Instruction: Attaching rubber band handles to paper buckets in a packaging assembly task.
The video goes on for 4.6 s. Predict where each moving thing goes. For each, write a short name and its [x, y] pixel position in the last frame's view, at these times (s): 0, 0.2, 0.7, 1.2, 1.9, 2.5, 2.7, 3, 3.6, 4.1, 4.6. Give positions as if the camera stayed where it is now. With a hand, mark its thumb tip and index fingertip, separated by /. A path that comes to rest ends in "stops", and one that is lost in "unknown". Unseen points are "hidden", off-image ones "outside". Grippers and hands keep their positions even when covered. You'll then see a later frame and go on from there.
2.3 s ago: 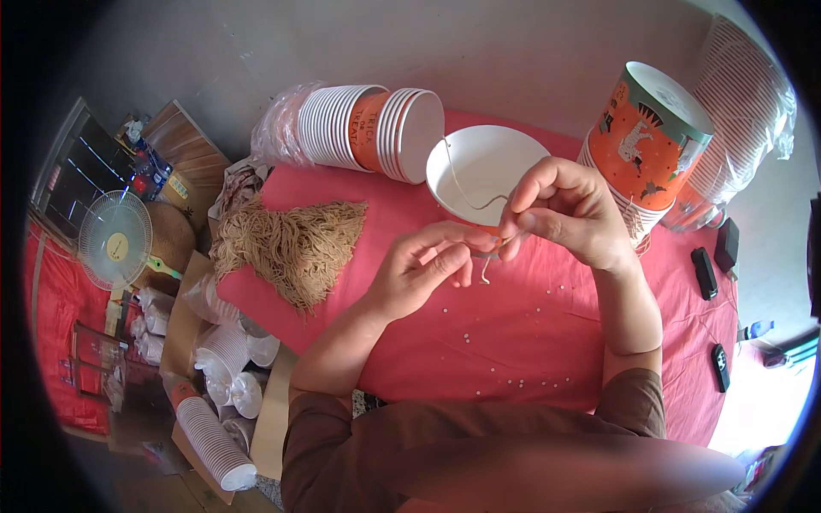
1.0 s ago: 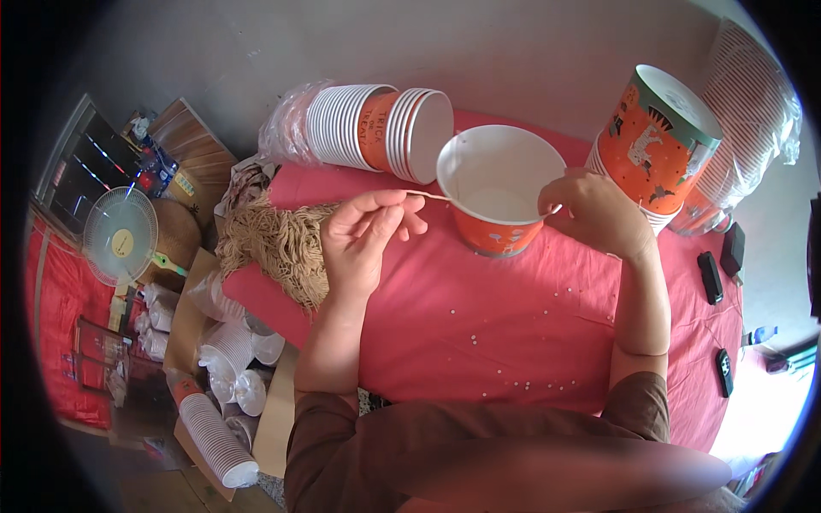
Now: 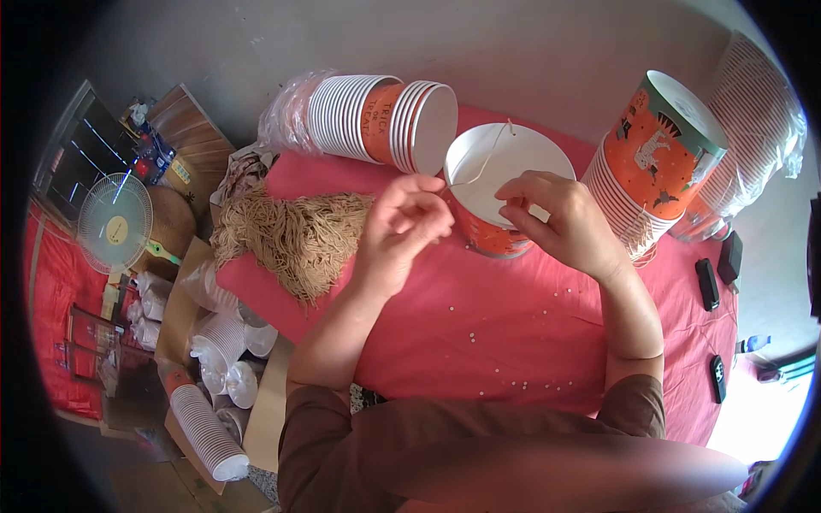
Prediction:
tan string handle: [470, 181] [473, 178] [471, 180] [468, 182] [462, 185] [461, 184] [461, 184] [459, 183] [461, 182] [466, 183] [492, 217]
left hand: [435, 217]/[430, 180] [457, 227]/[458, 193] [471, 236]/[469, 200] [470, 238]/[468, 235] [487, 246]/[480, 243] [485, 241]/[482, 241] [485, 240]/[482, 240] [488, 238]/[484, 239] [492, 237]/[488, 238] [484, 249]/[485, 245] [448, 212]/[446, 185]
right hand: [509, 218]/[506, 201] [499, 228]/[490, 206] [490, 247]/[483, 234] [507, 233]/[501, 221] [523, 221]/[522, 207] [525, 237]/[523, 227] [525, 237]/[523, 228] [522, 239]/[523, 230] [509, 225]/[501, 225] [521, 207]/[521, 204] [520, 211]/[519, 211]

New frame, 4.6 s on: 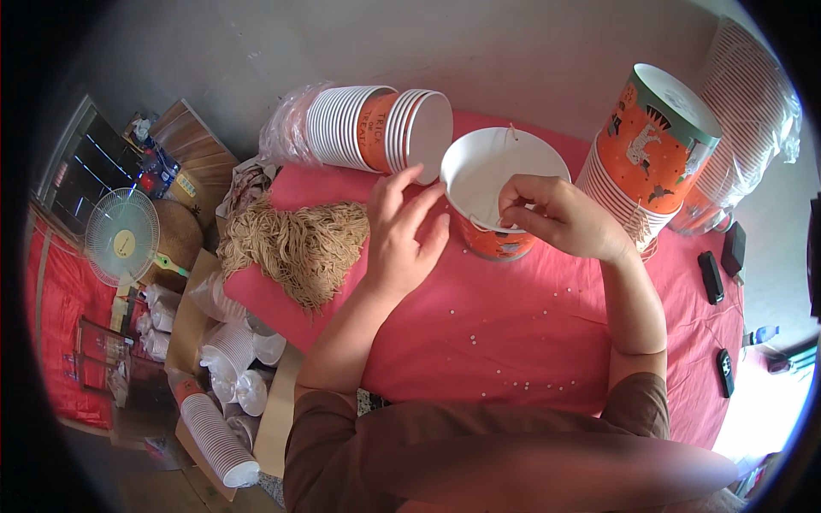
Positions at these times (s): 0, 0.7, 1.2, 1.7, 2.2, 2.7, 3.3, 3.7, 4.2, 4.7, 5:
tan string handle: [485, 221] [483, 215] [481, 206] [477, 231] [472, 217] [479, 208] [473, 227] [470, 225] [477, 230] [463, 221] [460, 226]
left hand: [443, 218]/[439, 192] [453, 214]/[456, 210] [431, 207]/[440, 205] [461, 234]/[461, 228] [451, 225]/[449, 216] [450, 222]/[452, 209] [454, 227]/[449, 189] [453, 230]/[448, 188] [465, 234]/[467, 228] [454, 229]/[459, 235] [460, 240]/[466, 244]
right hand: [512, 214]/[511, 214] [499, 216]/[497, 214] [500, 218]/[499, 212] [489, 228]/[490, 219] [486, 217]/[487, 212] [495, 203]/[498, 195] [483, 227]/[484, 216] [479, 221]/[480, 213] [479, 220]/[478, 211] [488, 223]/[470, 211] [475, 236]/[461, 220]

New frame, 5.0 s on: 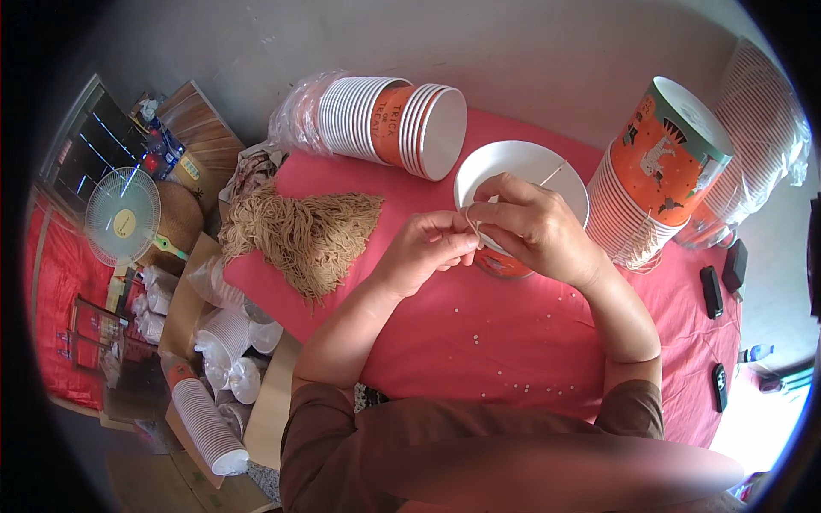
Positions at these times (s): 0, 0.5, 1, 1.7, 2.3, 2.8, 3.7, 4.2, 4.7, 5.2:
left hand: [472, 238]/[477, 243] [472, 239]/[475, 229] [475, 235]/[476, 225] [471, 234]/[470, 225] [473, 235]/[469, 229] [465, 231]/[465, 225] [471, 232]/[473, 227] stops
right hand: [488, 235]/[475, 218] [493, 226]/[495, 218] [493, 235]/[497, 226] [491, 232]/[491, 226] [491, 237]/[492, 232] [490, 233]/[490, 226] [488, 239]/[488, 230] [485, 237]/[485, 228] [492, 235]/[490, 229] [491, 234]/[494, 221]

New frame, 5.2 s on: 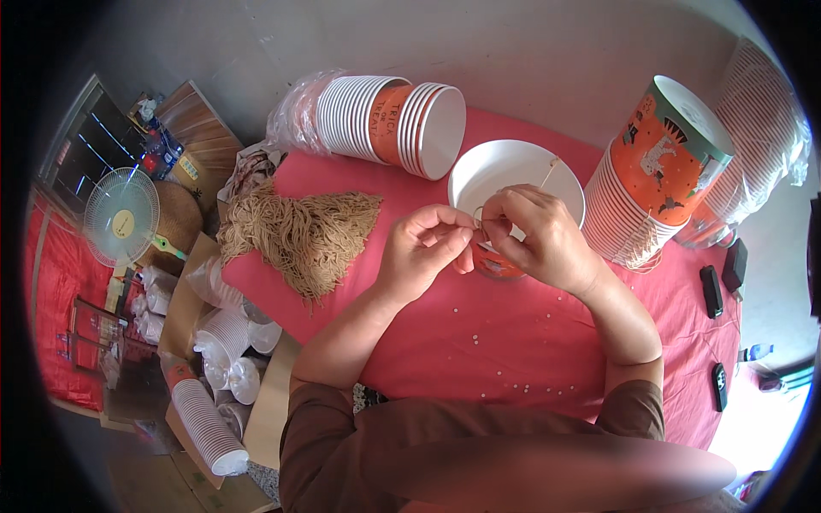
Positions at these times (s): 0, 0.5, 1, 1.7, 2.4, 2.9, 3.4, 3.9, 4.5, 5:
left hand: [468, 230]/[471, 228] [468, 231]/[472, 224] [473, 241]/[469, 238] [465, 234]/[467, 231] [453, 229]/[454, 227] [450, 217]/[453, 217] [436, 203]/[442, 199] [468, 225]/[469, 221] [464, 234]/[474, 235] [458, 227]/[461, 220]
right hand: [491, 234]/[494, 221] [486, 233]/[493, 222] [486, 239]/[486, 236] [486, 240]/[483, 231] [489, 241]/[490, 232] [488, 245]/[485, 237] [493, 235]/[494, 229] [488, 242]/[488, 235] [505, 215]/[496, 205] [511, 219]/[509, 209]

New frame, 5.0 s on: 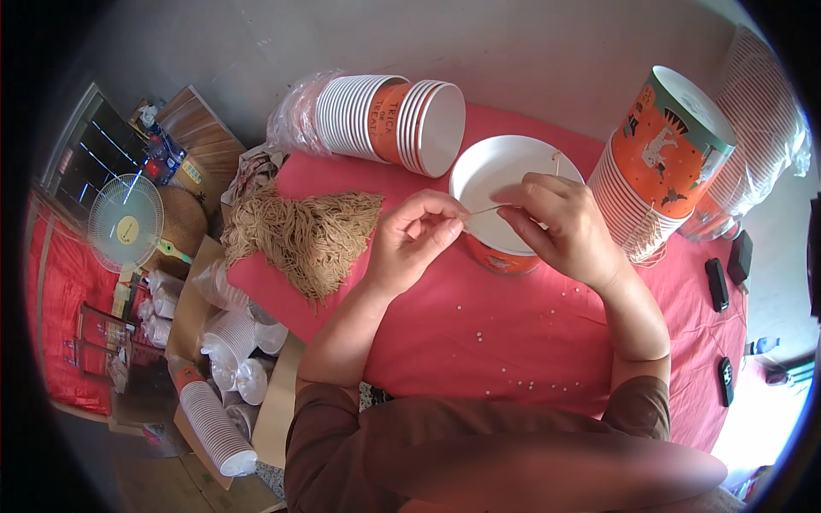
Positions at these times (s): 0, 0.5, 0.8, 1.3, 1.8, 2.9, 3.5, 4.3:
orange Halloween paper bucket: [514, 203] [514, 204] [520, 203] [520, 204] [522, 202] [520, 209] [705, 92] [674, 137]
tan string handle: [493, 209] [518, 195] [526, 188] [528, 194] [549, 215] hidden hidden [650, 211]
left hand: [458, 224]/[461, 217] [472, 233]/[468, 226] [473, 235]/[473, 226] [480, 236]/[476, 230] [476, 237]/[474, 221] [438, 189]/[443, 171] [444, 197]/[450, 192] [450, 207]/[454, 202]
right hand: [510, 216]/[508, 206] [545, 187]/[549, 180] [559, 170]/[560, 165] [560, 176]/[558, 172] [597, 204]/[595, 201] [584, 263]/[568, 189] unknown

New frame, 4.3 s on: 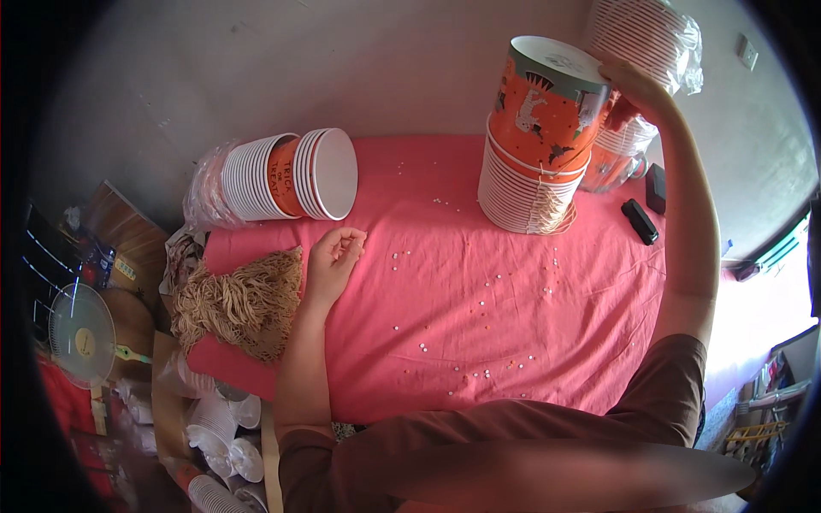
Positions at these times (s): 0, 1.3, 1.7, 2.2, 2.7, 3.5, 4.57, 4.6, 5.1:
orange Halloween paper bucket: [549, 109] [530, 117] stops
orange Halloween paper bucket: [333, 173] [333, 173] [332, 175] [338, 173] [368, 175] [379, 206] [402, 225] [403, 227] [405, 234]
left hand: [360, 241]/[362, 236] [359, 239]/[359, 234] [328, 230]/[305, 207] [330, 231]/[297, 193] [340, 226]/[301, 193] [398, 267]/[324, 201] [343, 241]/[336, 229] [329, 246]/[323, 236] [277, 295]/[276, 291]
right hand: [604, 67]/[586, 54] [537, 89]/[527, 64] [346, 215]/[339, 193] [336, 218]/[334, 208] [411, 213]/[409, 204] [457, 217]/[440, 201] [430, 260]/[416, 249] [432, 264]/[417, 254] [432, 284]/[422, 273]

